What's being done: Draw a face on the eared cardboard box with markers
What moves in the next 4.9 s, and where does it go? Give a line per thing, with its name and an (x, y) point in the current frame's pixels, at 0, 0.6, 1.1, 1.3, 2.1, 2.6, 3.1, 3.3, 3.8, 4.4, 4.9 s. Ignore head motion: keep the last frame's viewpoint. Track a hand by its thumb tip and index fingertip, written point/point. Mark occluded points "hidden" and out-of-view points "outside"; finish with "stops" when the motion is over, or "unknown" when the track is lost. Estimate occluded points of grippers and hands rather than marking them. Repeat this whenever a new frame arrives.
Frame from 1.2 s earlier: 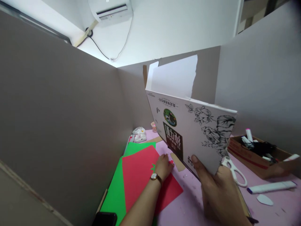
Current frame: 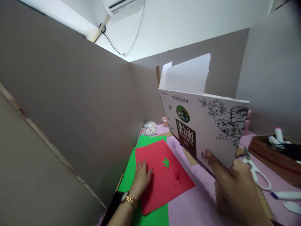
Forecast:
flattened printed cardboard carton: (198, 119) (158, 154) (156, 159) (156, 158) (157, 160) (162, 155) (161, 156) (161, 156) (160, 156) (165, 142) (163, 145)
red paper sheet: (160, 175) (160, 175) (160, 175) (160, 175) (158, 198) (168, 181) (167, 182) (166, 182) (164, 186) (172, 179) (179, 172)
green paper sheet: (129, 176) (129, 176) (129, 176) (129, 176) (129, 176) (134, 208) (140, 205) (140, 203) (126, 176) (159, 154) (156, 153)
black smartphone: (114, 206) (120, 212) (123, 219) outside outside stops
left hand: (154, 168)/(151, 159) (126, 216)/(119, 195) outside/(111, 212) unknown
right hand: (207, 152)/(210, 167) (181, 182)/(165, 165) (165, 182)/(161, 173) (165, 181)/(162, 172) (170, 191)/(163, 173) (177, 184)/(170, 169) (177, 182)/(170, 169) (176, 183)/(169, 168) (165, 188)/(166, 170) (186, 175)/(179, 160) (185, 179)/(176, 162)

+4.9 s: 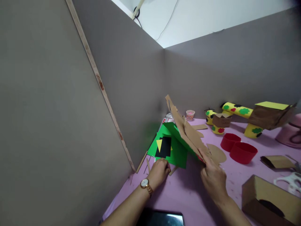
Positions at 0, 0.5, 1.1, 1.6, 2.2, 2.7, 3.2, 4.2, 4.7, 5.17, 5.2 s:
flattened printed cardboard carton: (188, 133) (179, 148) (185, 148) stops
red paper sheet: (201, 159) (173, 177) stops
green paper sheet: (181, 138) (150, 168) (154, 163) stops
black smartphone: (162, 218) (162, 218) (162, 218) (158, 225) (144, 178) (152, 166) stops
cardboard box with purple ears: (272, 202) (272, 202) (272, 202) (272, 202) (272, 202) (272, 202) outside outside outside stops
small cardboard scrap: (173, 170) (176, 186) (181, 220) outside outside outside outside hidden hidden hidden hidden
left hand: (174, 166)/(173, 166) (162, 198)/(158, 200) (177, 213)/(176, 202) outside/(168, 209) (153, 175)/(144, 162) (263, 219)/(238, 161) unknown
right hand: (208, 166)/(199, 150) (183, 178)/(179, 162) (182, 217)/outside (210, 219)/outside outside outside outside outside outside outside outside

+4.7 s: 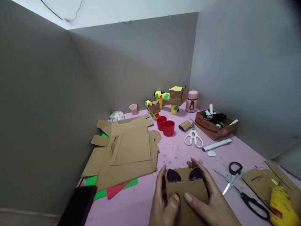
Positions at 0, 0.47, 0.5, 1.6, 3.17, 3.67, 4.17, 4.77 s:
cardboard box with purple ears: (186, 196) (187, 197) (187, 197) (184, 194) (185, 195) (184, 196) (183, 195) (180, 191)
left hand: (176, 192)/(165, 167) (178, 191)/(165, 168) (178, 191)/(165, 168) (175, 187)/(164, 166) (176, 193)/(165, 170) (173, 187)/(164, 172) (172, 186)/(163, 171) (169, 184)/(162, 171)
right hand: (186, 189)/(193, 161) (184, 187)/(192, 162) (184, 187)/(192, 162) (182, 187)/(190, 162) (185, 184)/(193, 161) (185, 184)/(191, 163) (182, 186)/(189, 162) (195, 177)/(193, 157)

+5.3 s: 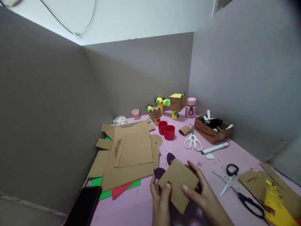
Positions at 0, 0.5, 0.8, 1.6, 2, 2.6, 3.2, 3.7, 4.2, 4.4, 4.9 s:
cardboard box with purple ears: (178, 185) (181, 184) (191, 193) (197, 209) (182, 188) (179, 186) (178, 186) (192, 204) (191, 184) (187, 187) (185, 195)
left hand: (167, 180)/(156, 173) (163, 180)/(157, 170) (156, 171)/(165, 170) (182, 201)/(174, 176) (172, 184)/(164, 170) (169, 184)/(159, 172) (169, 183)/(159, 172) (178, 199)/(170, 179) (176, 192)/(157, 175) (177, 191)/(154, 176) (169, 191)/(158, 169)
right hand: (184, 181)/(188, 163) (188, 178)/(189, 162) (196, 184)/(189, 161) (203, 200)/(186, 166) (203, 182)/(196, 165) (189, 218)/(180, 193) (197, 199)/(188, 180) (195, 180)/(189, 165) (198, 171)/(196, 167) (196, 178)/(193, 170) (192, 175)/(187, 167)

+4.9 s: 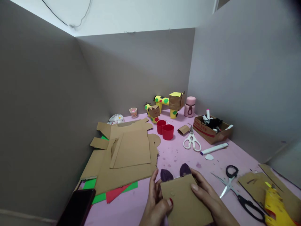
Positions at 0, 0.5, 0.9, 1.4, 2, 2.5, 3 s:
cardboard box with purple ears: (184, 200) (182, 204) (182, 204) (181, 204) (175, 194) (169, 187) (172, 190)
left hand: (168, 197)/(156, 171) (169, 193)/(151, 174) (168, 192)/(150, 174) (168, 192)/(151, 174) (164, 184)/(153, 170) (160, 177)/(151, 166) (160, 180)/(152, 168)
right hand: (193, 179)/(187, 169) (193, 183)/(189, 172) (193, 185)/(188, 173) (192, 185)/(187, 173) (190, 187)/(185, 169) (203, 148)/(201, 144) (205, 148)/(203, 143)

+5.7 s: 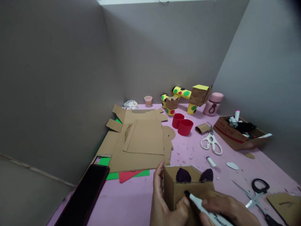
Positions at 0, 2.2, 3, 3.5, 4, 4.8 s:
cardboard box with purple ears: (189, 195) (187, 192) (187, 192) (186, 193) (189, 197) (198, 204)
white marker with purple end: hidden hidden hidden (227, 195) (233, 212) outside
left hand: (184, 194)/(162, 164) (181, 187)/(160, 163) (178, 186)/(160, 162) (172, 181)/(156, 161) (174, 181)/(161, 166) (186, 190)/(166, 173)

